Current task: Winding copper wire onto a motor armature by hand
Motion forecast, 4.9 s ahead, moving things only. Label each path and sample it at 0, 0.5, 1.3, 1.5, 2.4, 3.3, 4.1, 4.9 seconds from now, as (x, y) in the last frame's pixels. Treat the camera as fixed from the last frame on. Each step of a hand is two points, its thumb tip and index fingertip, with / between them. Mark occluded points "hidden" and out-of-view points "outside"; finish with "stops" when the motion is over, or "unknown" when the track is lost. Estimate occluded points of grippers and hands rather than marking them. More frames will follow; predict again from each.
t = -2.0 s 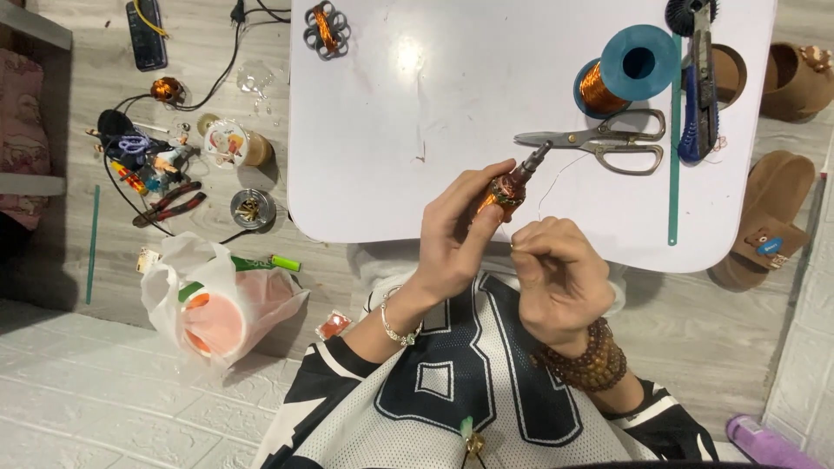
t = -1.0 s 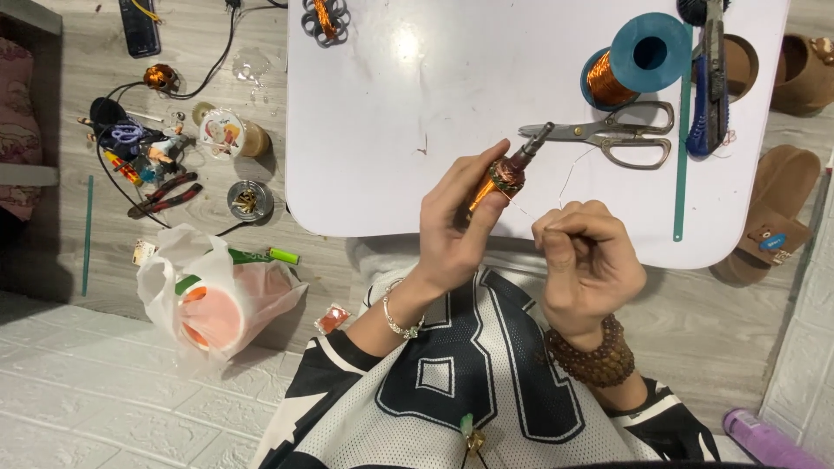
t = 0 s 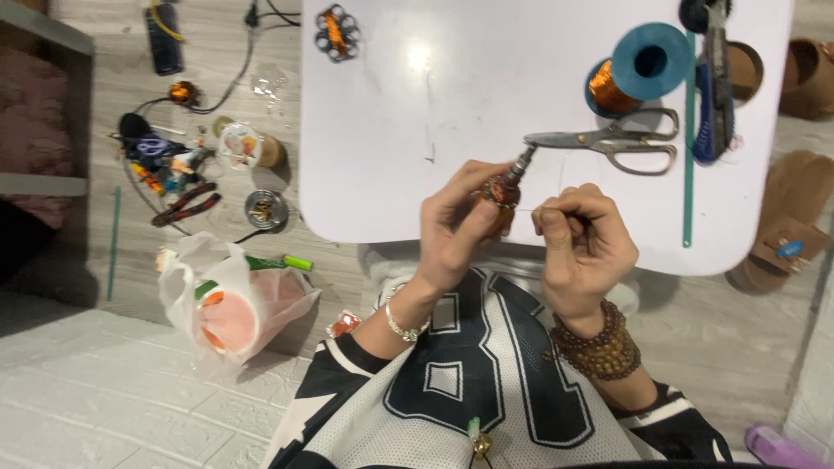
copper-wound motor armature: (502, 193) (489, 182) (504, 178) (500, 174) (494, 179) (490, 181) (505, 184) (519, 191)
thin copper wire strand: (532, 211) (519, 224) (537, 243) (537, 245) (562, 210) hidden hidden (572, 197)
left hand: (493, 206)/(506, 166) (482, 194)/(496, 161) (511, 194)/(495, 153) (511, 192)/(487, 150) (499, 202)/(488, 159) (497, 201)/(494, 155) (510, 210)/(510, 163) (526, 212)/(518, 169)
right hand: (548, 199)/(549, 206) (525, 220)/(524, 228) (544, 244)/(543, 248) (543, 249)/(543, 246) (509, 230)/(503, 193) (518, 182)/(526, 186) (547, 178)/(546, 168) (532, 207)/(535, 207)

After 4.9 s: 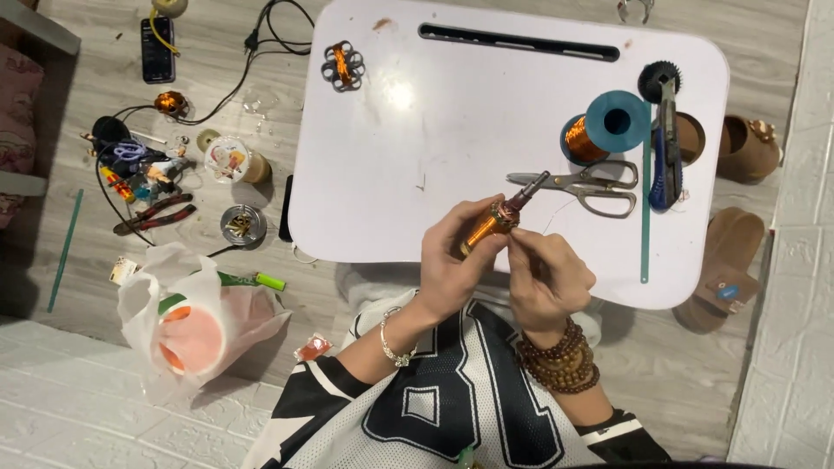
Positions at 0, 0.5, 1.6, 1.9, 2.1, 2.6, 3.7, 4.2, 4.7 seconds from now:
copper-wound motor armature: (500, 216) (504, 224) (500, 232) stops
thin copper wire strand: (547, 224) (555, 234) (512, 262) (529, 264) (535, 256) (525, 228) (516, 241) stops
left hand: (506, 236)/(499, 197) (508, 245)/(496, 203) (495, 250)/(502, 217) (487, 243)/(498, 211) (488, 239)/(497, 207) (503, 244)/(494, 204) (491, 239)/(492, 212) (482, 237)/(503, 219) (481, 231)/(493, 215)
right hand: (512, 232)/(514, 231) (512, 243)/(514, 243) (510, 262)/(515, 256) (541, 274)/(532, 267) (546, 255)/(540, 256) (514, 245)/(523, 233) (522, 242)/(518, 243) (522, 237)/(520, 242) (517, 235)/(517, 237)

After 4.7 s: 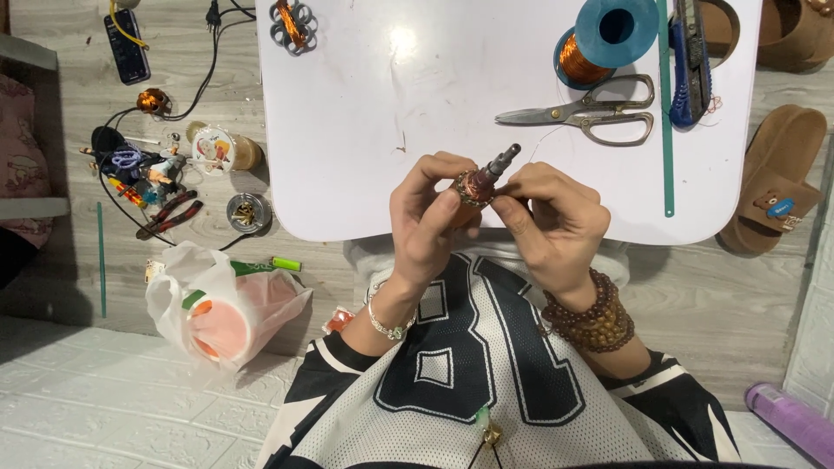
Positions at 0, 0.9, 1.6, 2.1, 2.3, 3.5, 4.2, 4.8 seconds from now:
copper-wound motor armature: (473, 188) (473, 181) (472, 182) (473, 182) (469, 182) (474, 197) (481, 245) (491, 217)
thin copper wire strand: (494, 194) (488, 201) (479, 203) (482, 200) (491, 195) (504, 189) (494, 218) hidden
left hand: (454, 194)/(469, 172) (454, 190)/(485, 168) (452, 191)/(484, 166) (451, 192)/(483, 168) (448, 191)/(483, 166) (454, 199)/(495, 182) (480, 249)/(494, 238) (496, 232)/(506, 203)
right hand: (493, 193)/(495, 196) (489, 200)/(488, 205) (473, 209)/(479, 206) (485, 211)/(479, 203) (492, 199)/(492, 197) (502, 183)/(503, 186) (495, 199)/(510, 195) (496, 198)/(511, 193)

